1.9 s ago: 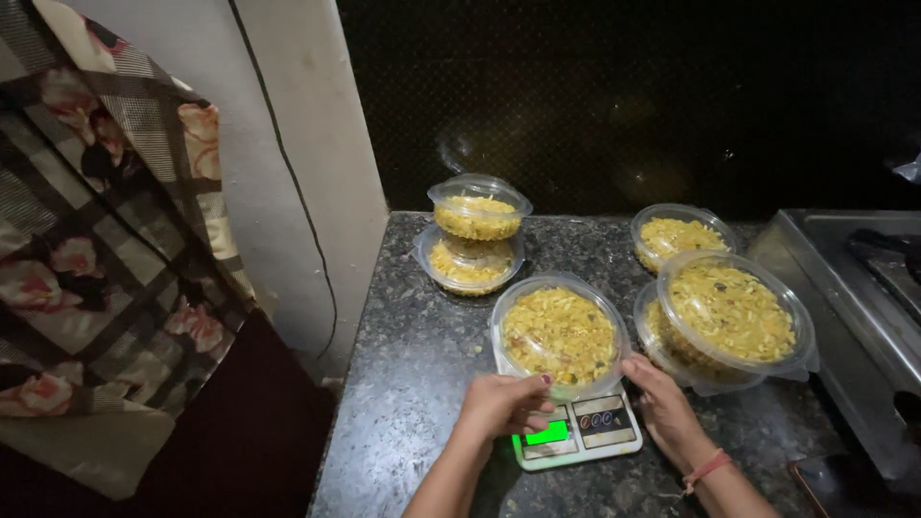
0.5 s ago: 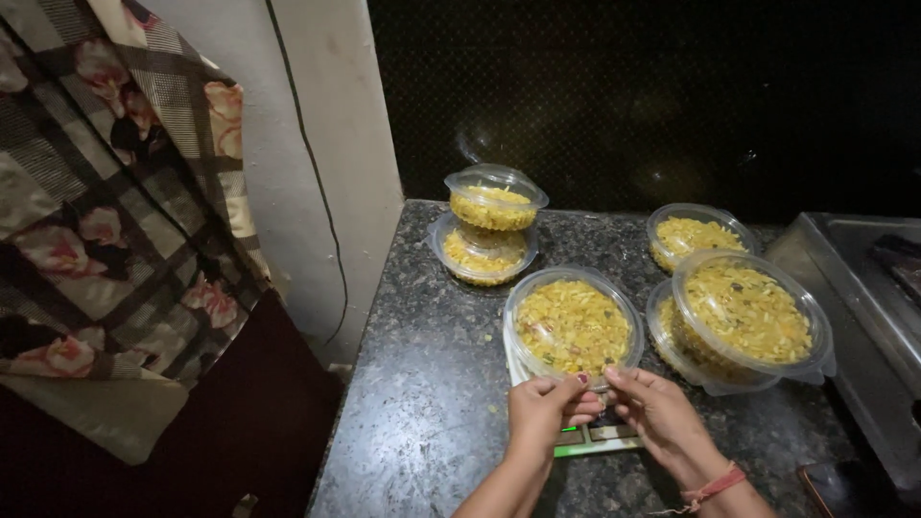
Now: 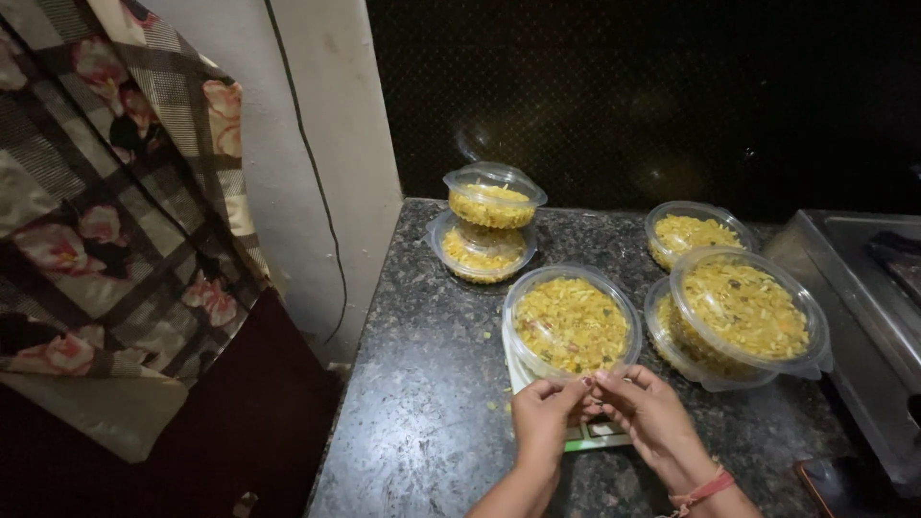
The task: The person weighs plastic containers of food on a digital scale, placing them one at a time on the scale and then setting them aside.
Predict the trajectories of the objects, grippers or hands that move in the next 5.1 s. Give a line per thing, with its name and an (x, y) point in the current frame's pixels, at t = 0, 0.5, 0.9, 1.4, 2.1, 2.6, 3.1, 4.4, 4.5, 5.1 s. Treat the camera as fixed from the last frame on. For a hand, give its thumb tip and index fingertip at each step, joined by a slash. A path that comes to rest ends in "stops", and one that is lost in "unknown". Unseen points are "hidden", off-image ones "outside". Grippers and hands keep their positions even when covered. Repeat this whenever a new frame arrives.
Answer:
left hand: (580, 380)/(584, 384) (570, 376)/(566, 385) (549, 367)/(535, 370) (542, 366)/(520, 357) (542, 364)/(531, 363) (564, 372)/(538, 359) (574, 379)/(536, 361) (496, 319)/(496, 335) (497, 320)/(497, 333) (501, 290)/(495, 313)
right hand: (608, 373)/(608, 377) (638, 354)/(621, 370) (620, 357)/(614, 369) (621, 358)/(616, 369) (612, 370)/(603, 380) (604, 370)/(597, 376) (598, 375)/(593, 382) (619, 337)/(616, 348) (618, 329)/(610, 341) (611, 301)/(608, 307)

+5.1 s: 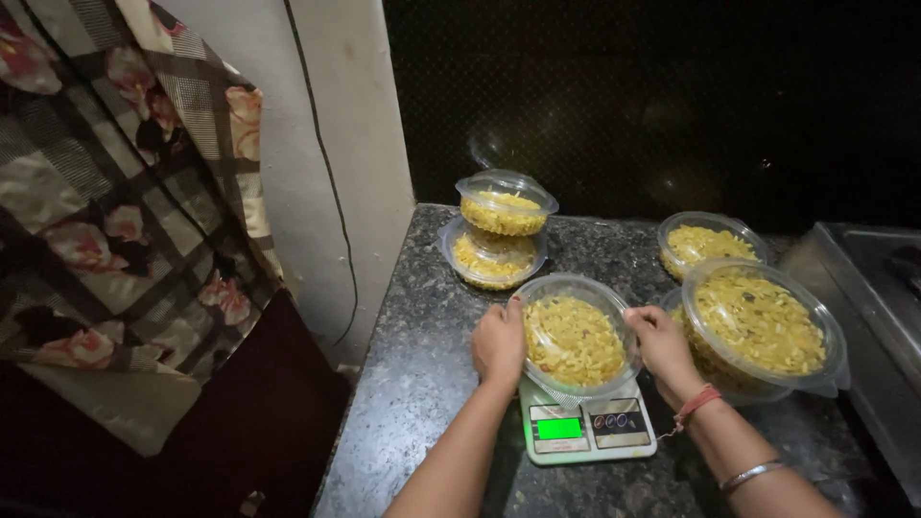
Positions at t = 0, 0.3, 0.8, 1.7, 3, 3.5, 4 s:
clear lidded container of yellow snack mix: (574, 338) (575, 341) (571, 341) (571, 354) (577, 350) (579, 349) (580, 377)
left hand: (516, 298)/(509, 321) (513, 299)/(512, 314) (524, 284)/(519, 288) (554, 288)/(551, 295) (538, 288)/(534, 296) (540, 288)/(531, 298) (521, 328)/(520, 330)
right hand: (628, 313)/(624, 319) (627, 314)/(627, 324) (604, 292)/(598, 299) (574, 286)/(576, 298) (608, 294)/(600, 301) (611, 296)/(602, 302) (629, 330)/(618, 328)

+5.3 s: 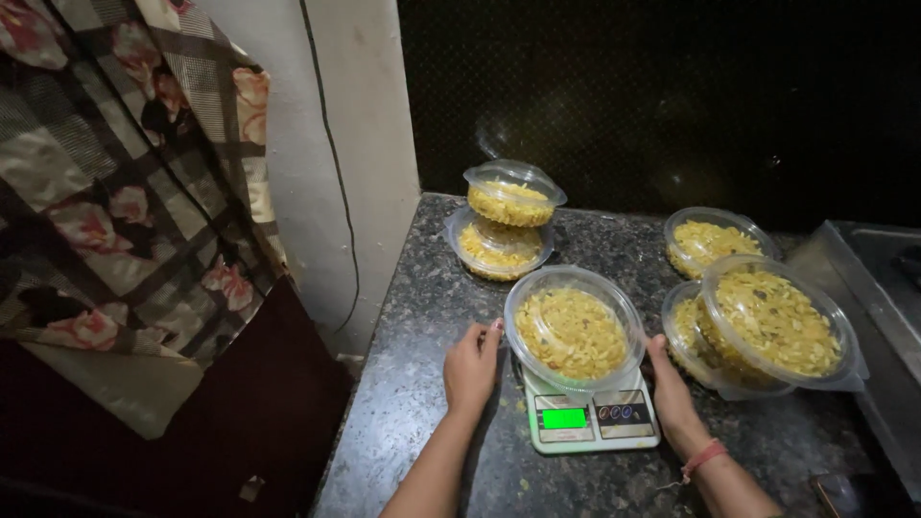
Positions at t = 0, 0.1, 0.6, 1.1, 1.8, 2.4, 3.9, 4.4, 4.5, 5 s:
left hand: (497, 325)/(491, 336) (497, 328)/(492, 338) (503, 340)/(498, 342) stops
right hand: (659, 339)/(627, 330) (658, 342)/(626, 334) (652, 344)/(630, 338) (652, 345)/(633, 338) (653, 348)/(632, 339) (633, 367)/(632, 342) (632, 366)/(631, 342) (646, 360)/(633, 341) stops

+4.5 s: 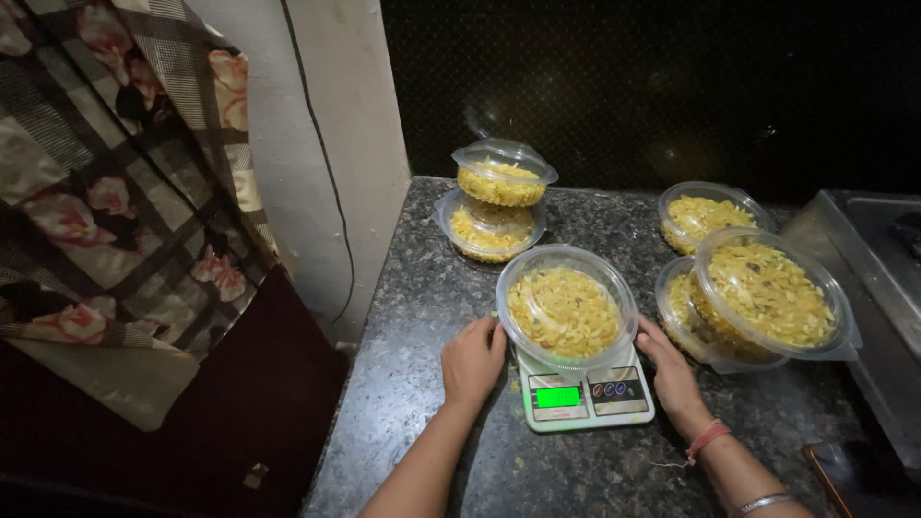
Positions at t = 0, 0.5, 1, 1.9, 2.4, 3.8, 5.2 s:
clear lidded container of yellow snack mix: (566, 309) (566, 309) (566, 309) (560, 305) (572, 266) (620, 228) (620, 228)
clear lidded container of yellow snack mix: (504, 174) (504, 174) (504, 174) (504, 174) (504, 174) (504, 174) (535, 175)
left hand: (501, 325)/(495, 329) (501, 325)/(493, 331) (501, 327)/(493, 332) (492, 317)/(485, 332) (501, 324)/(492, 333) (485, 234)/(471, 250) (552, 209)/(559, 226)
right hand: (645, 337)/(630, 315) (645, 337)/(630, 314) (649, 332)/(627, 324) (621, 319)/(612, 328) (628, 284)/(624, 294) (612, 293)/(606, 292) (612, 306)/(611, 297)

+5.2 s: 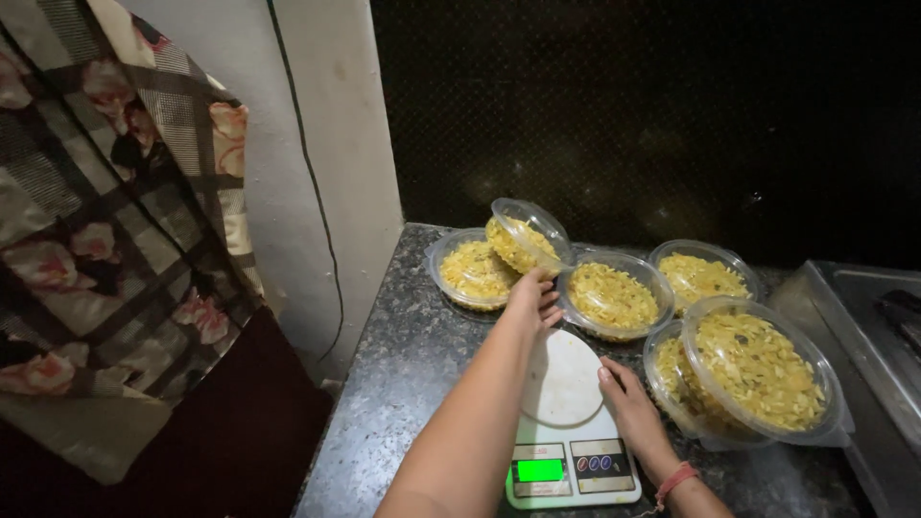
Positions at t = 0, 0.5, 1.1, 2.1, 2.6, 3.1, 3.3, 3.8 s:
clear lidded container of yellow snack mix: (528, 240) (527, 241) (536, 240) (561, 365) (558, 361) (551, 365) stops
left hand: (545, 268)/(553, 283) (562, 251)/(541, 264) (545, 249)/(529, 262) (508, 378)/(517, 383) (499, 366)/(495, 365) (462, 342)/(468, 359) (456, 356)/(465, 376) (463, 372)/(464, 379)
right hand: (604, 374)/(603, 363) (603, 377)/(601, 365) (608, 378)/(604, 367) (646, 362)/(622, 353) (635, 362)/(608, 353) (653, 362)/(611, 364) stops

